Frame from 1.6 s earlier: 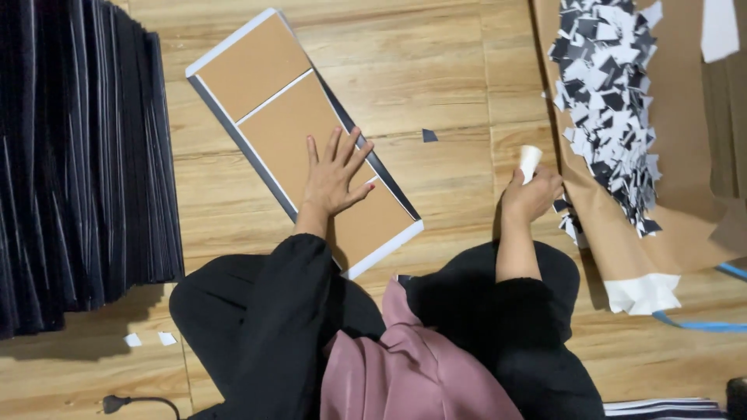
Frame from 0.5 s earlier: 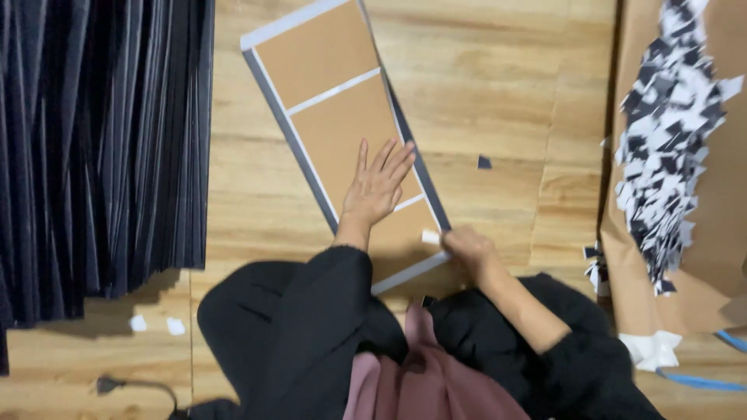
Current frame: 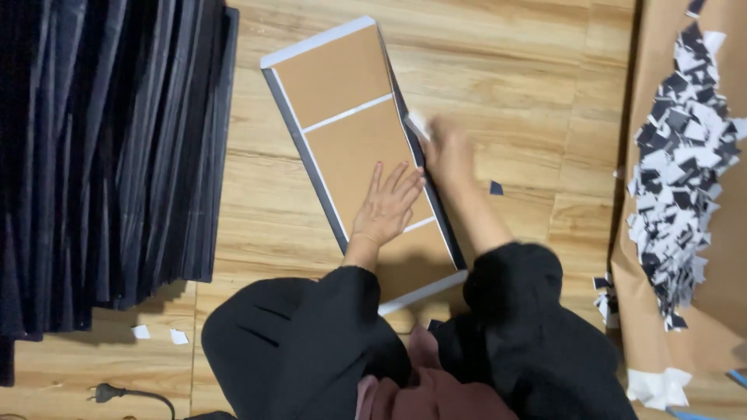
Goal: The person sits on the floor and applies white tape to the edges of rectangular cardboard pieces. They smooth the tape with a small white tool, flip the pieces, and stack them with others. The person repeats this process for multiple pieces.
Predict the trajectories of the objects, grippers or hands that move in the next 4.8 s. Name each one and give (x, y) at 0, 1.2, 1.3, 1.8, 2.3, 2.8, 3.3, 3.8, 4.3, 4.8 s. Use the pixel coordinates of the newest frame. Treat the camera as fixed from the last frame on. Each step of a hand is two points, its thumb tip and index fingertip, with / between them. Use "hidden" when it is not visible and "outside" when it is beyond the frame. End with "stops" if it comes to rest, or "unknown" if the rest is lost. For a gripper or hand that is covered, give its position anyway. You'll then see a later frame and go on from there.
small white smoothing tool: (418, 127) (427, 164) (423, 174) (455, 214) (443, 269) (412, 65) (381, 69) (374, 37) (389, 97) (400, 135)
left hand: (410, 208)/(424, 185) (411, 201)/(422, 165) (410, 201)/(418, 161) (408, 207)/(425, 165) (412, 165)/(427, 129) (400, 158)/(408, 128) (398, 149)/(396, 139) (394, 147)/(399, 129) (396, 151)/(392, 144) (393, 155)/(397, 101)
right hand: (426, 139)/(432, 134) (431, 174)/(433, 169) (429, 186)/(429, 182) (454, 224)/(456, 215) (447, 272)/(452, 272) (411, 87)/(414, 61) (396, 94)/(395, 84) (385, 54)/(381, 38) (403, 109)/(404, 99) (408, 141)/(408, 136)

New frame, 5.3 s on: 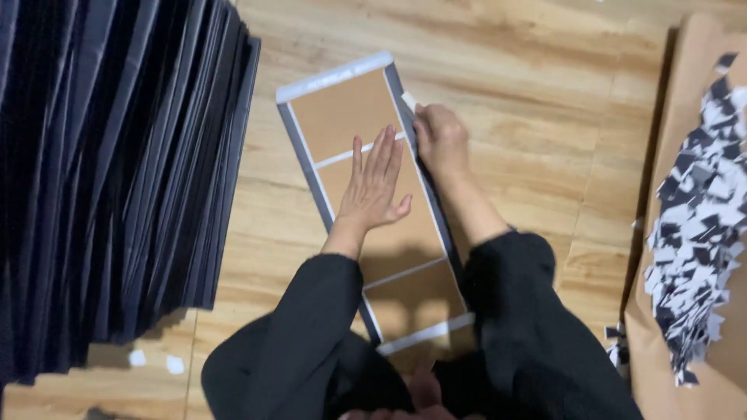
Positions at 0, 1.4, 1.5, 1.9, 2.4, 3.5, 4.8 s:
small white smoothing tool: (411, 104) (434, 246) (468, 257) (457, 309) (580, 327) (580, 327) (472, 293)
cardboard panel with dark folded edges: (376, 208) (381, 200) (378, 207) (373, 198) (360, 200) (386, 228) (361, 219)
left hand: (407, 194)/(402, 136) (412, 196)/(427, 147) (411, 193)/(426, 152) (427, 269)/(473, 233) (426, 259)/(448, 243) (478, 268)/(510, 263) (459, 294)/(485, 253)
right hand: (415, 123)/(417, 119) (445, 256)/(445, 248) (467, 271)/(468, 262) (467, 323)/(466, 313) (510, 310)/(541, 299) (478, 294)/(498, 270) (472, 305)/(472, 301)

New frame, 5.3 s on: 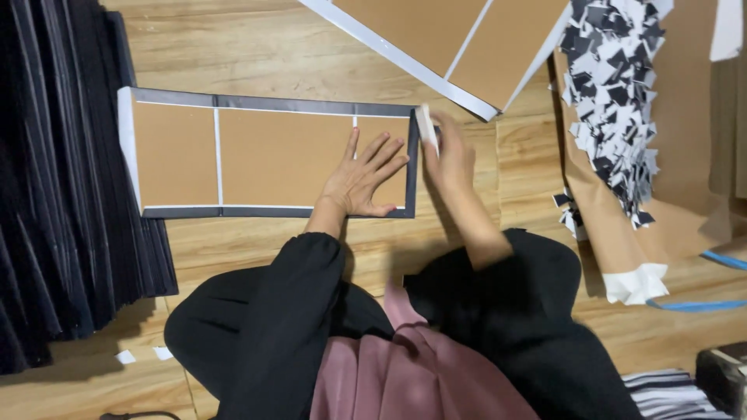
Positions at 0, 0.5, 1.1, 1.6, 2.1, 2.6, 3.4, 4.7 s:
small white smoothing tool: (427, 127) (404, 186) (416, 237) (537, 166) (535, 178) (535, 178) (535, 178) (457, 137)
cardboard panel with dark folded edges: (280, 157) (280, 157) (284, 157) (267, 158) (355, 128) (323, 186) (314, 185) (310, 188)
left hand: (394, 207)/(408, 156) (397, 203)/(395, 133) (394, 214)/(433, 170) (408, 170)/(407, 169) (254, 66)/(243, 29) (219, 181)/(173, 158) (418, 190)/(443, 139) (426, 199)/(437, 161)
right hand: (422, 146)/(429, 128) (409, 187)/(410, 169) (425, 239)/(425, 217) (507, 195)/(540, 172) (575, 190)/(515, 186) (435, 189)/(435, 176) (426, 200)/(437, 157) (458, 149)/(465, 137)

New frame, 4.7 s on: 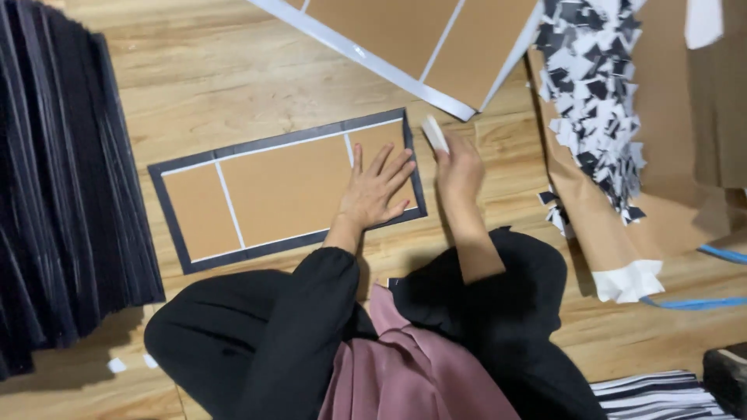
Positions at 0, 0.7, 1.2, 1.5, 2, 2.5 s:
small white smoothing tool: (435, 135) (414, 207) (389, 116) (404, 173) (415, 207) (446, 231)
left hand: (407, 198)/(417, 160) (404, 205)/(413, 150) (402, 200)/(401, 163) (393, 184)/(390, 139) (396, 179)/(387, 132) (215, 177)/(172, 165)
right hand: (439, 147)/(445, 135) (422, 219)/(426, 219) (404, 130)/(398, 113) (414, 181)/(413, 168) (430, 215)/(417, 204) (465, 234)/(458, 221)

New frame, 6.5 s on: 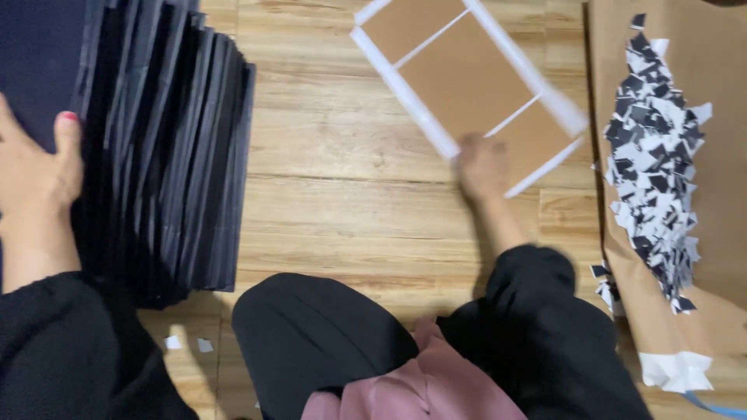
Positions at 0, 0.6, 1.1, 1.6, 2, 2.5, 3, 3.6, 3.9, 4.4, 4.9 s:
cardboard panel with white flaps: (469, 79) (411, 155) (411, 164) stops
bunch of dark navy printed covers: (29, 82) outside outside outside outside outside outside outside outside outside (138, 244)
left hand: (65, 118)/outside (414, 215)/(417, 175) (120, 168)/(6, 91) outside (86, 149)/(8, 93) outside outside outside outside outside (118, 310)/(144, 304)
right hand: (470, 151)/(462, 149) (449, 230)/(485, 204) (480, 239)/(515, 218) (471, 247)/(487, 228) (467, 246)/(481, 225) (470, 241)/(480, 221) (463, 241)/(471, 221) (58, 286)/(37, 283) outside outside/(6, 200) (168, 227)/(177, 181)

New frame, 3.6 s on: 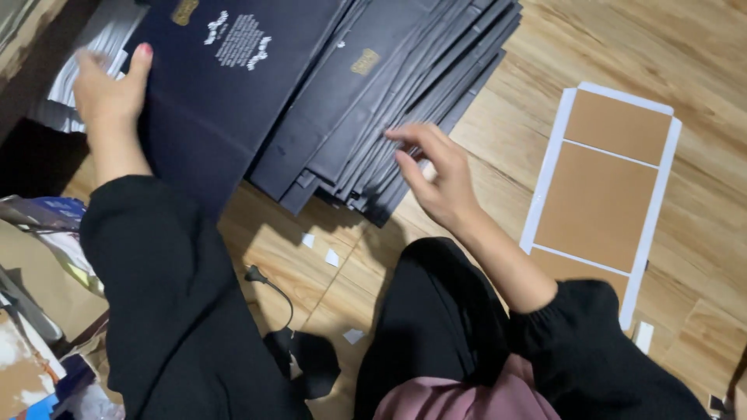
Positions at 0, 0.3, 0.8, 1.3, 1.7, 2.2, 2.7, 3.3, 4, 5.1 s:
cardboard panel with white flaps: (599, 204) (599, 204) (599, 204) (599, 204) (599, 204) (599, 204) (599, 204) (602, 212) (609, 194) (582, 189)
bunch of dark navy printed covers: (233, 52) (237, 27) (268, 31) (419, 150) (401, 182) (327, 45) (305, 53) (448, 52) hidden hidden
left hand: (146, 49)/(108, 62) outside (200, 28)/(167, 38) (353, 193)/(357, 199) (336, 195)/(300, 173) (317, 58)/outside (334, 122)/(365, 65) (545, 210)/(558, 189) (611, 230)/(625, 230) (592, 240)/(621, 224)
right hand: (398, 150)/(388, 139) (339, 80)/(336, 68) (317, 53)/(341, 59) (457, 150)/(462, 117) (449, 177)/(458, 149) (413, 148)/(409, 134) (568, 339)/(561, 327) (607, 276)/(642, 282) (607, 291)/(643, 277) (579, 293)/(592, 265)

